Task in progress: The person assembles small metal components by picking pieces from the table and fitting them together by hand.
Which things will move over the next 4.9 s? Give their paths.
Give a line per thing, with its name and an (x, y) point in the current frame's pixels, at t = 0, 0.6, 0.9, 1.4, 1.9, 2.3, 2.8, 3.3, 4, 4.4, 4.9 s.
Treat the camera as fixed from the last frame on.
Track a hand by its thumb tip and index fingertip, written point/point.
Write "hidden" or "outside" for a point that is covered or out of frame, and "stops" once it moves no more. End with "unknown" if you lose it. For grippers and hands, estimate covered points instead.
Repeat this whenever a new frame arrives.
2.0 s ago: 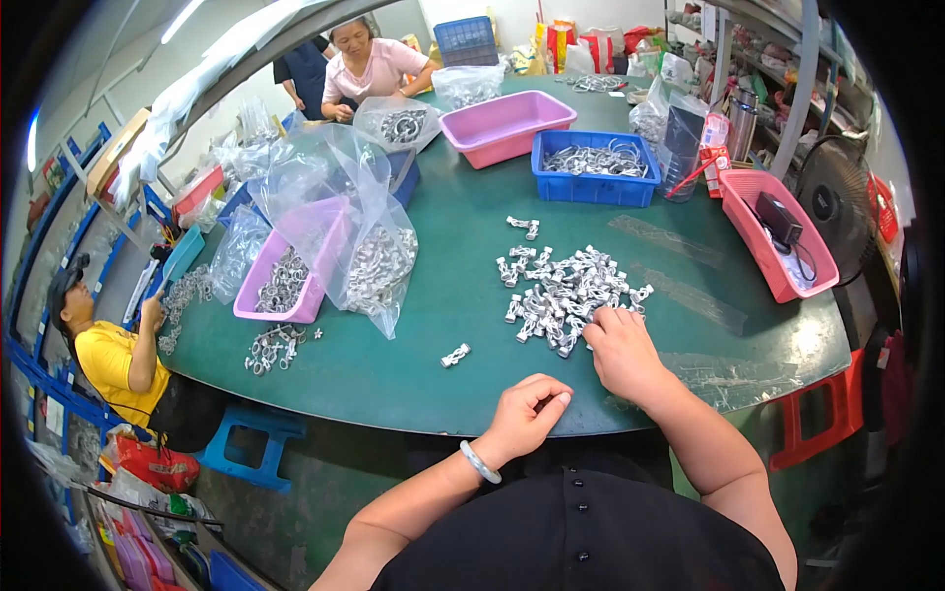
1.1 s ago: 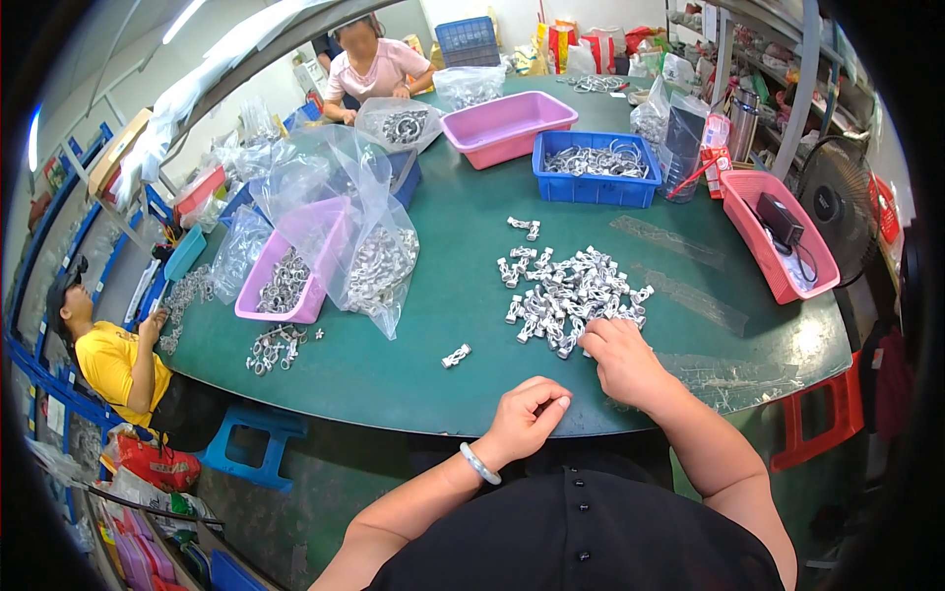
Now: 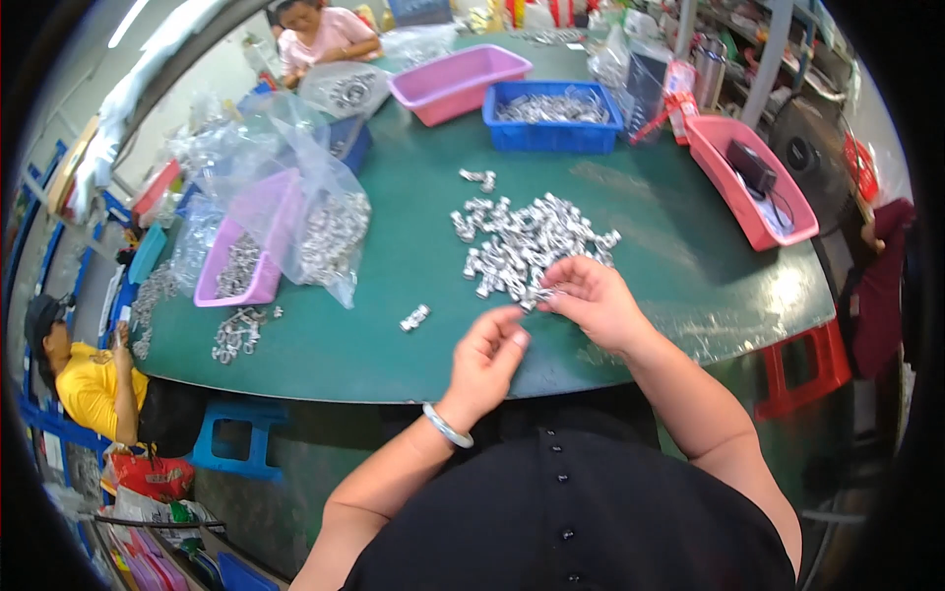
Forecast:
silver openwork metal link: (537, 297) (531, 330) (531, 332) (535, 330) (538, 343) (532, 334) (526, 334) (528, 331) (524, 335) (522, 337) (529, 331)
left hand: (523, 336)/(523, 314) (508, 321)/(518, 309) (510, 324)/(518, 309) (515, 335)/(521, 307) (529, 352)/(538, 325) (511, 331)/(521, 320) (503, 324)/(522, 324) (506, 331)/(521, 310) (500, 329)/(514, 310) (498, 326)/(512, 310) (506, 334)/(513, 319)
right hand: (553, 299)/(550, 279) (552, 341)/(542, 328) (552, 345)/(541, 337) (555, 342)/(546, 338) (546, 347)/(535, 343) (551, 344)/(541, 338) (549, 354)/(538, 335) (548, 350)/(542, 337) (545, 356)/(547, 327) (541, 355)/(542, 329) (551, 338)/(550, 310)

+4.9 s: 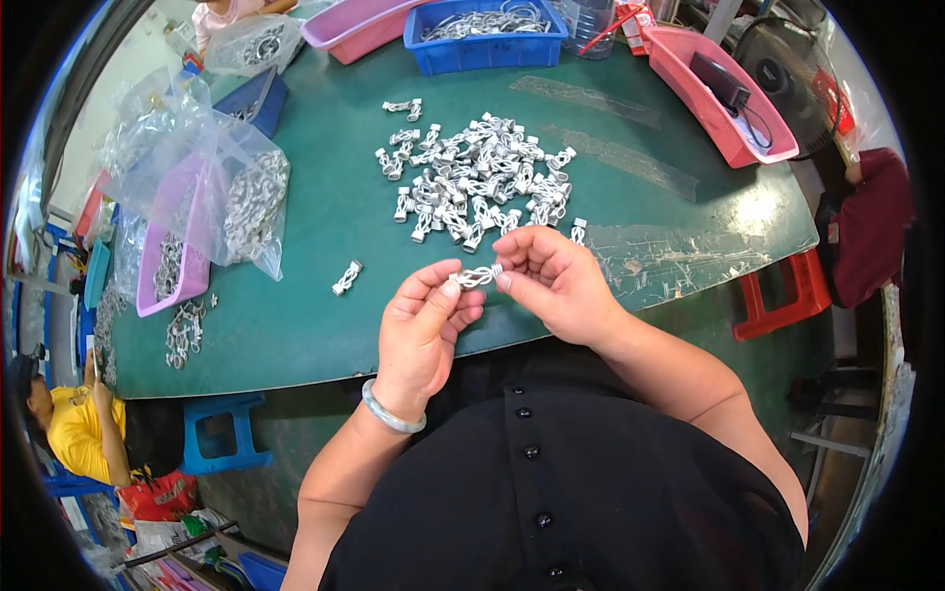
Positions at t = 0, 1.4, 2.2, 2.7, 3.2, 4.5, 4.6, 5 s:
silver openwork metal link: (475, 276) (490, 279) (485, 285) (485, 288) (482, 278) (472, 253) stops
left hand: (447, 283)/(455, 263) (488, 304)/(487, 291) (494, 311)/(482, 296) (493, 312)/(479, 295) (467, 296)/(471, 279) (457, 260)/(452, 226) stops
right hand: (503, 281)/(497, 248) (503, 258)/(492, 254) (501, 278)/(483, 258) (495, 291)/(483, 262) (503, 271)/(502, 260) (492, 270)/(494, 261) stops

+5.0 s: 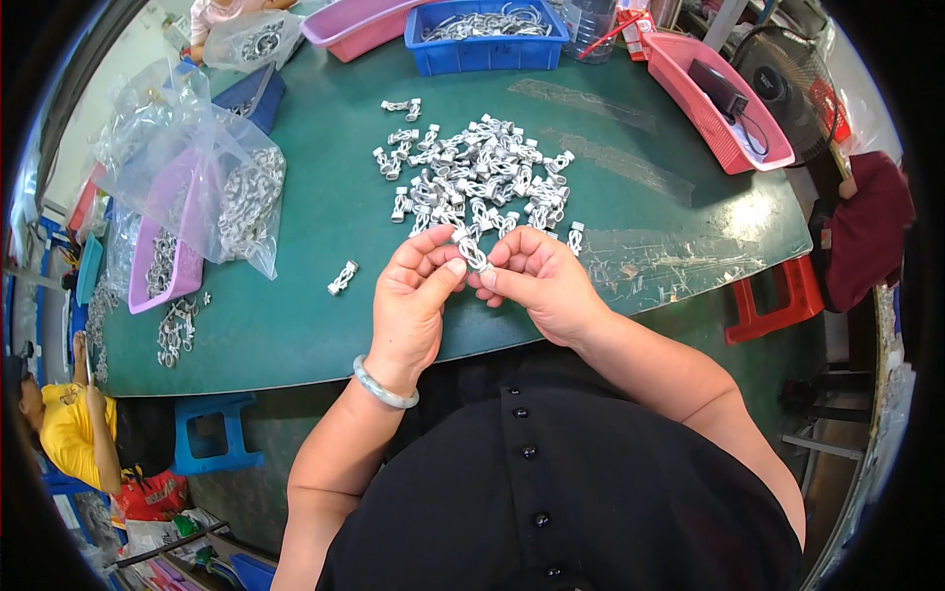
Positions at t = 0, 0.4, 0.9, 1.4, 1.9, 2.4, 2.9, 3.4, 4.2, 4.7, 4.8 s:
silver openwork metal link: (471, 251) (471, 251) (469, 252) (471, 254) (472, 257) (489, 221) (452, 28) (444, 34) (442, 144) hidden hidden
left hand: (456, 262)/(448, 228) (459, 263)/(449, 227) (461, 263)/(451, 228) (462, 262)/(453, 227) (462, 260)/(455, 230) (444, 264)/(447, 245) (463, 299)/(465, 275) (472, 305)/(474, 280) stops
right hand: (488, 271)/(494, 261) (487, 273)/(494, 261) (483, 276)/(491, 263) (480, 283)/(492, 269) (479, 284)/(490, 269) (499, 216)/(501, 209) (470, 34)/(474, 33) (474, 40)/(476, 38) (455, 151)/(433, 134) (477, 158)/(456, 156) (476, 165)/(461, 162)

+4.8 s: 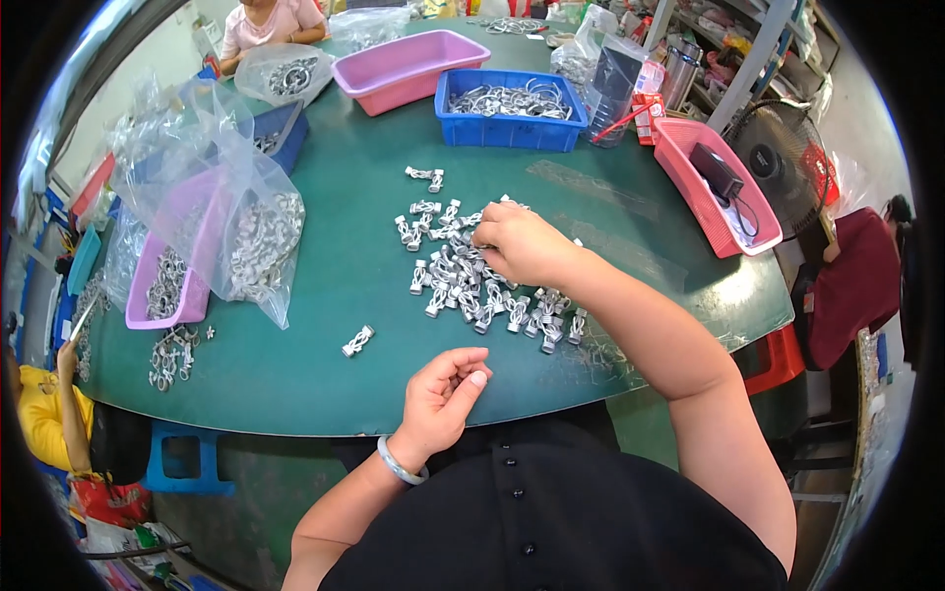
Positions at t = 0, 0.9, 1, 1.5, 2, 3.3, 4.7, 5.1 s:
silver openwork metal link: hidden (470, 356) (470, 354) (473, 358) (472, 361) (471, 361) (447, 377) (444, 389)
left hand: (479, 376)/(486, 354) (454, 357)/(461, 332) (454, 357)/(462, 332) (465, 369)/(468, 341) (471, 370)/(471, 341) (456, 344)/(465, 340) (434, 348)/(451, 344) (443, 352)/(455, 348)
right hand: (494, 245)/(480, 240) (493, 359)/(487, 349) (494, 360)/(488, 348) unknown

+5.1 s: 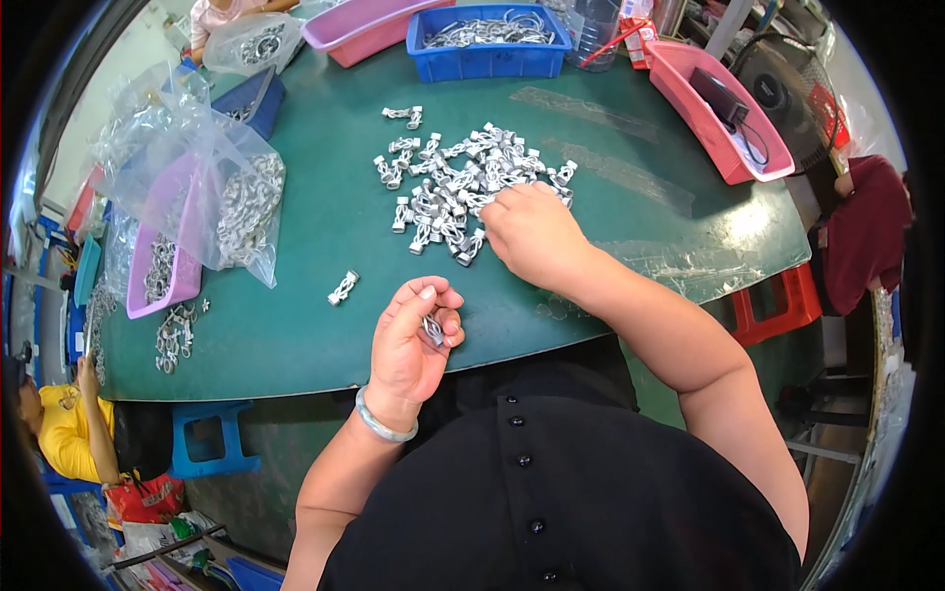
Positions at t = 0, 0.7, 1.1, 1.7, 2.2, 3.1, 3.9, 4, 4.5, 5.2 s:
silver openwork metal link: (431, 329) (444, 332) (432, 313) (438, 329) (435, 328) (445, 327) (428, 328) (429, 327) (424, 307) (427, 314)
silver openwork metal link: hidden (466, 270) (474, 281) (465, 282) (461, 286) (463, 294) (435, 321) (436, 320) (448, 330) (433, 308)
silver openwork metal link: (470, 248) (470, 248) (470, 248) (470, 248) (470, 248) (470, 248) (471, 249) (473, 249) (462, 282) (466, 290)
left hand: (427, 290)/(439, 284) (451, 286)/(457, 268) (469, 296)/(466, 272) (438, 276)/(451, 269) (437, 276)/(454, 275) (438, 283)/(457, 263) (426, 287)/(433, 271) (431, 285)/(436, 269) (456, 290)/(456, 261) (459, 303)/(454, 269)
right hand: (493, 233)/(495, 222) (497, 266)/(483, 264) (495, 276)/(479, 273) (498, 282)/(478, 278) (494, 285)/(476, 287) (484, 310)/(482, 288) (492, 240)/(487, 229) (492, 239)/(491, 228) (487, 272)/(477, 274) unknown

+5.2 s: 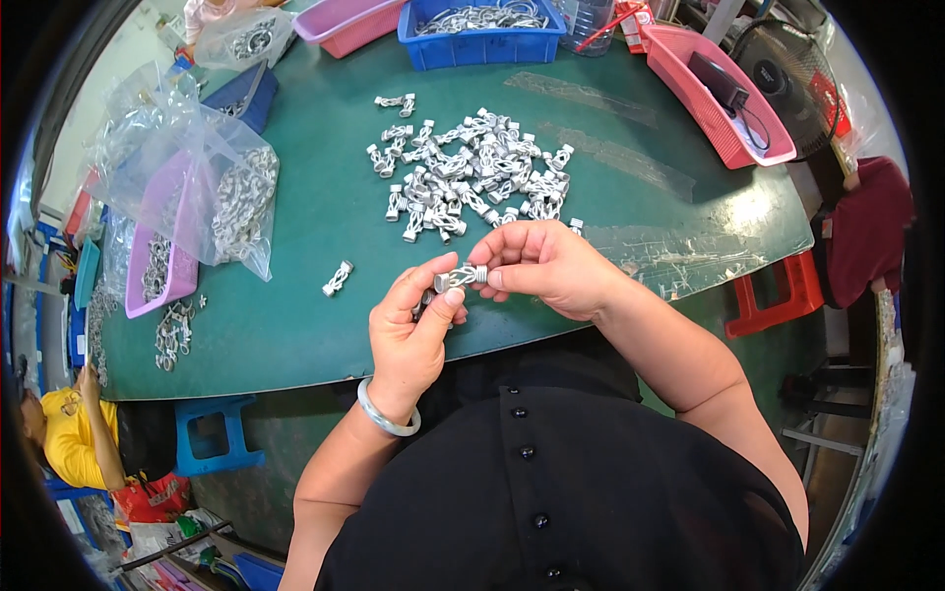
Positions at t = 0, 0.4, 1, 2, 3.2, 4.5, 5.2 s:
silver openwork metal link: (422, 303) (425, 311) (437, 328) (451, 333) (415, 306) (427, 313) (436, 323)
silver openwork metal link: (428, 297) (431, 304) (442, 321) hidden (420, 299) (432, 307) (439, 313)
silver openwork metal link: (461, 278) (462, 282) (468, 293) (475, 301) (457, 285) stops
left hand: (455, 292)/(448, 257) (458, 296)/(455, 263) (476, 313)/(461, 288) (488, 319)/(473, 300) (448, 287)/(442, 259) (465, 301)/(464, 271) (442, 273)/(453, 267)

